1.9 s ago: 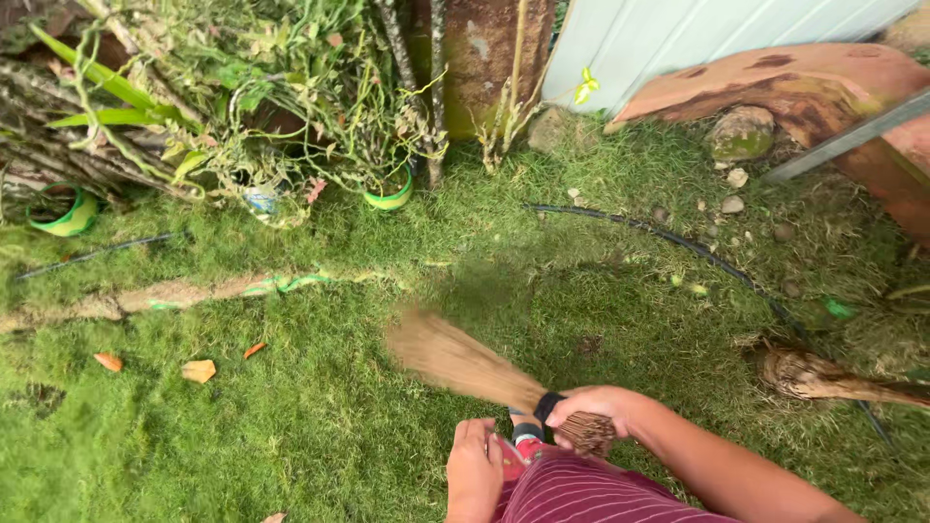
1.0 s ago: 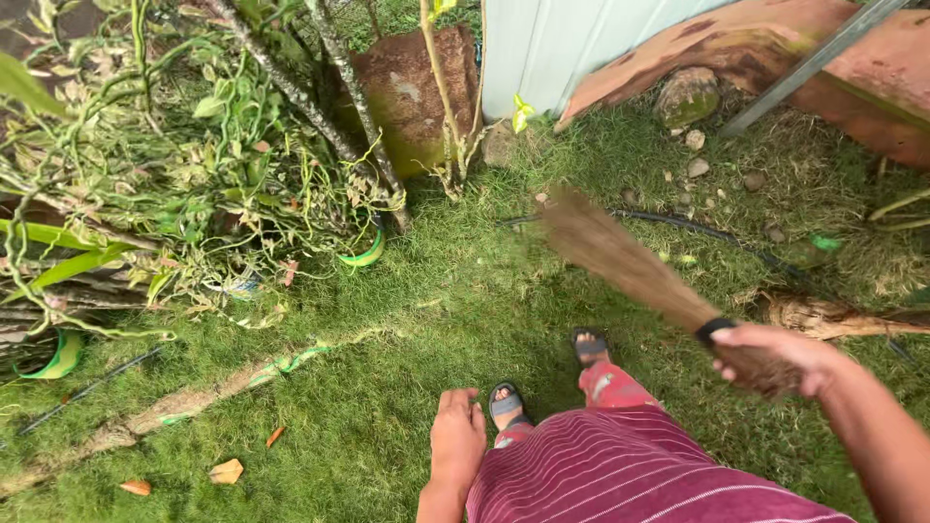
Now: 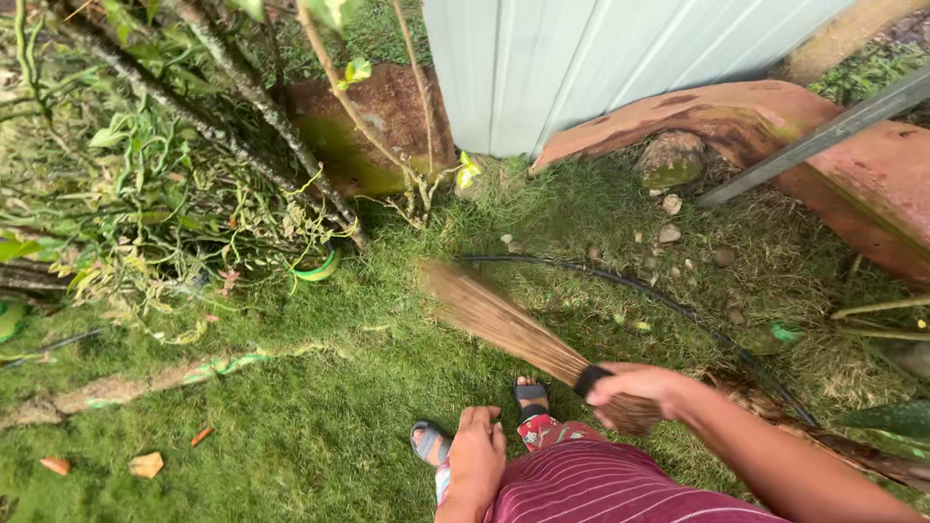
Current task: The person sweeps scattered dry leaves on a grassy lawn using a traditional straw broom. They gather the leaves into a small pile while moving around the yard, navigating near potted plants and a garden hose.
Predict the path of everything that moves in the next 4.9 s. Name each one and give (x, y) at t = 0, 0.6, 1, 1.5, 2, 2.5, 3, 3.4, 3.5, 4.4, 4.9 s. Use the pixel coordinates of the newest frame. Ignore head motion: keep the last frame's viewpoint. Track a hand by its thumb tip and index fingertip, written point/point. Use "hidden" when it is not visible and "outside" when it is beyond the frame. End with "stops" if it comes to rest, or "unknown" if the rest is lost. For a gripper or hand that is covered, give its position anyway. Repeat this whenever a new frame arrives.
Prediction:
straw broom with black band: (530, 341) (523, 306) (350, 437) (371, 384) (291, 475) (397, 415) (421, 298) (412, 313) (408, 277) (423, 257) (402, 363)
left hand: (495, 424)/(493, 411) (447, 447)/(445, 437) (404, 466)/(403, 458) (365, 502)/(362, 491) (331, 456)/(361, 464) (404, 427)/(431, 438) (350, 456)/(371, 446) (353, 431)/(372, 418) (347, 437)/(368, 423) (351, 446)/(365, 441) (339, 438)/(353, 433)
right hand: (595, 402)/(581, 391) (503, 371)/(508, 370) (451, 470)/(447, 459) (398, 446)/(404, 421) outside/(387, 480) (400, 461)/(406, 424) (430, 332)/(448, 303) (427, 329)/(435, 301) (427, 300)/(431, 272) (437, 272)/(438, 230) (458, 363)/(442, 318)

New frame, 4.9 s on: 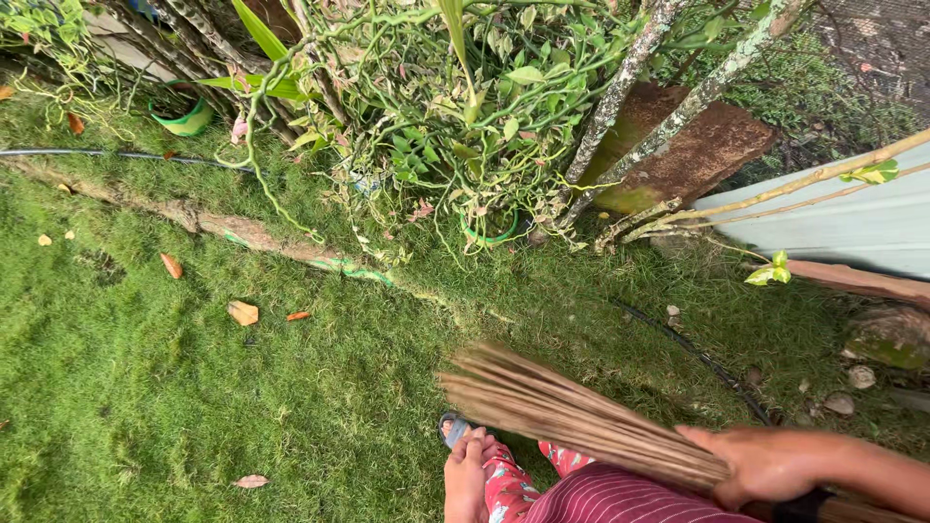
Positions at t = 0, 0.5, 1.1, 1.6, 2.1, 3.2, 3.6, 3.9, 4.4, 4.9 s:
straw broom with black band: (625, 434) (623, 374) (414, 410) (374, 425) (339, 434) (453, 222) (469, 266) (474, 244) (464, 220) (490, 284)
left hand: (477, 434)/(485, 431) (473, 448)/(482, 449) (471, 456)/(479, 442) (376, 447)/(411, 441) (419, 477)/(418, 444) (412, 401)/(417, 395) (422, 397)/(428, 397) (421, 391)/(425, 392) (428, 388)/(431, 392) (424, 395)/(427, 400)
right hand: (723, 495)/(689, 417) (634, 420)/(653, 402) (476, 451)/(468, 451) (373, 446)/(378, 458) (413, 458)/(431, 424) (444, 247)/(459, 246) (460, 281)/(477, 284) (475, 270)/(487, 267) (468, 256)/(476, 233) (514, 319)/(538, 283)

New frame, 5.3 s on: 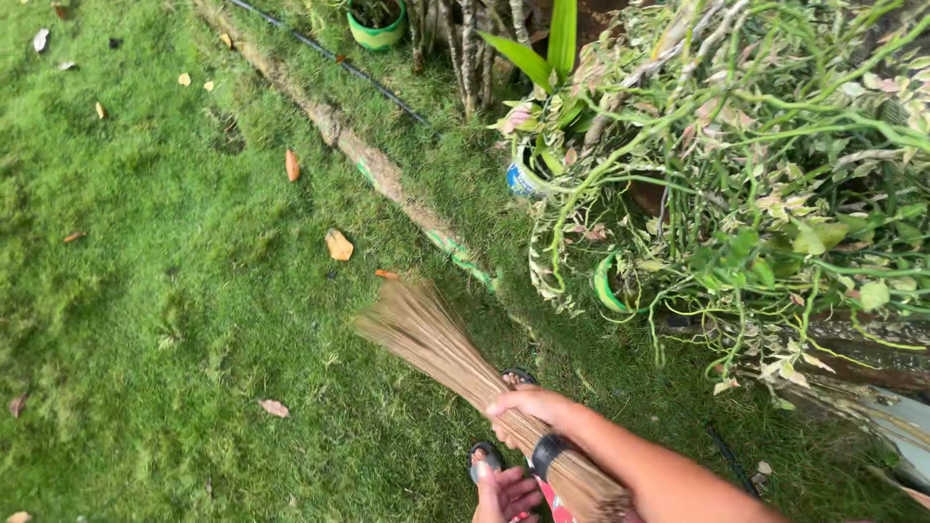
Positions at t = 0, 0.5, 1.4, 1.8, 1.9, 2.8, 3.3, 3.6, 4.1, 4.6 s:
straw broom with black band: (480, 385) (496, 395) (480, 448) (560, 445) (591, 425) (649, 394) (591, 362) (605, 406) (489, 390) (505, 484)
left hand: (484, 469)/(518, 475) (508, 480)/(520, 470) outside/(484, 503) outside/(523, 512) outside/(520, 513) outside/(518, 509) outside outside outside/(523, 522) outside/(503, 505)
right hand: (492, 410)/(491, 418) (480, 429)/(483, 429) outside outside/(598, 506) (621, 514)/(625, 489) (699, 496)/(702, 470) (627, 436)/(627, 413) outside/(710, 476) (527, 465)/(530, 448) outside

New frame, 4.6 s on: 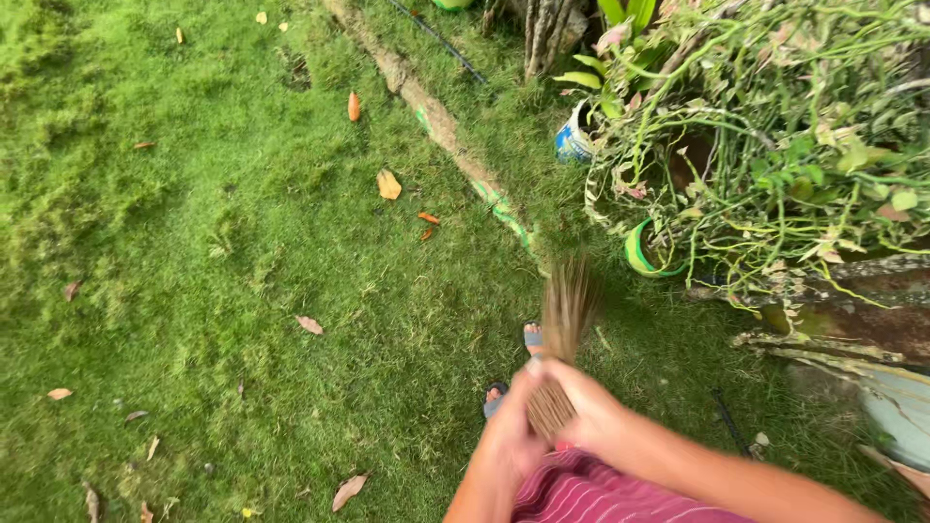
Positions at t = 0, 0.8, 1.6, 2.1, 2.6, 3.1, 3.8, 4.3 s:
straw broom with black band: (559, 341) (432, 357) (451, 501) (398, 378) outside (384, 411) outside outside
left hand: (530, 373)/(548, 372) (460, 395)/(477, 386) (498, 475)/(499, 452) (463, 414)/(477, 398) outside (492, 465)/(472, 451) outside outside
right hand: (540, 424)/(536, 389) (460, 383)/(457, 395) (490, 507)/(497, 514) (451, 418)/(448, 418) (522, 447)/(524, 447) (447, 447)/(473, 465) outside outside

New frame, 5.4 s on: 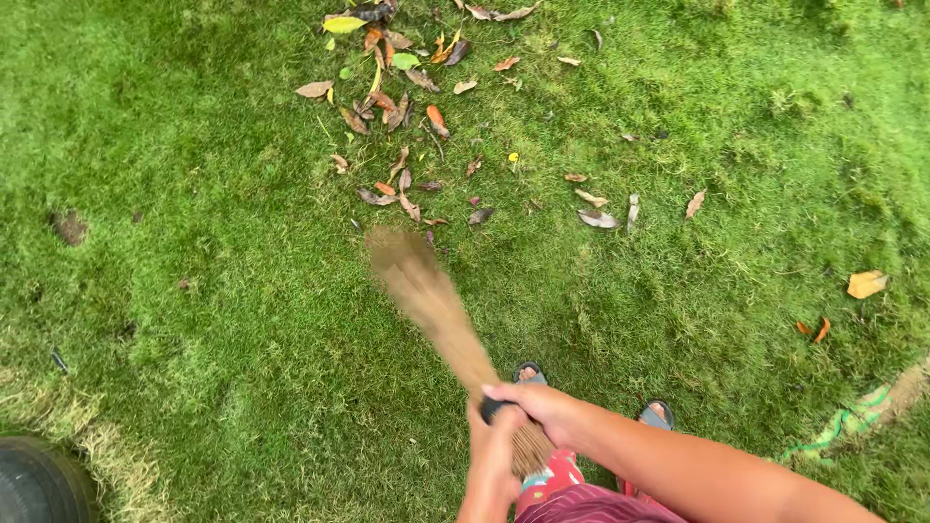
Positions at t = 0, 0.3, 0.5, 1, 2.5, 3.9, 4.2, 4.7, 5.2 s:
straw broom with black band: (462, 349) (480, 312) (534, 313) (473, 337) (341, 241) (277, 172) (240, 149) (257, 133) (240, 120)
left hand: (517, 409)/(488, 391) (519, 360)/(506, 351) (539, 395)/(532, 352) (536, 421)/(517, 394) (317, 253)/(321, 241) (168, 258)/(172, 248) (162, 230)/(165, 222) (114, 176)/(112, 159) (129, 179)/(134, 166)
right hand: (489, 388)/(487, 402) (506, 344)/(497, 357) (526, 367)/(516, 377) (504, 414)/(499, 416) (378, 253)/(384, 263) (293, 182)/(295, 203) (232, 181)/(240, 202) (276, 142)/(288, 170) (220, 158)/(251, 172)

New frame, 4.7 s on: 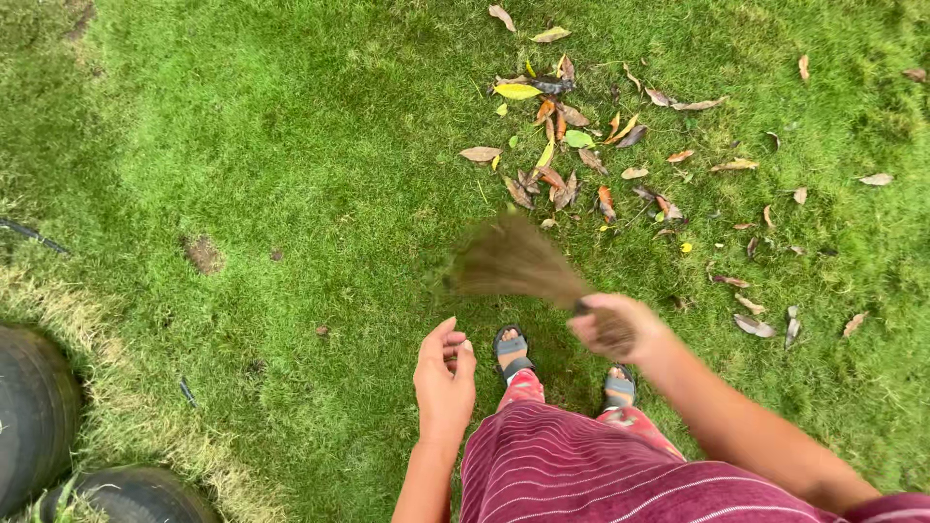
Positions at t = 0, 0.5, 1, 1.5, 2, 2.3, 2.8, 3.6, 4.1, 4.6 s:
straw broom with black band: (549, 279) (583, 296) (594, 271) (457, 318) (585, 224) (505, 220) (641, 169) (489, 141) (526, 102) (516, 74)
left hand: (465, 348)/(451, 322) (469, 345)/(460, 322) (440, 343)/(432, 321) (421, 322)/(417, 300) (449, 296)/(441, 277) (465, 280)/(456, 262) (486, 264)/(480, 248) (400, 195)/(401, 184) (391, 142)/(394, 130) (371, 141)/(376, 130)
right hand: (583, 301)/(576, 321) (584, 350)/(576, 343) (587, 322)/(586, 319) (475, 338)/(475, 347) (581, 272)/(574, 280) (524, 248)/(519, 260) (619, 221)/(613, 225) (513, 150)/(512, 172) (511, 134)/(511, 154) (565, 82)/(565, 105)

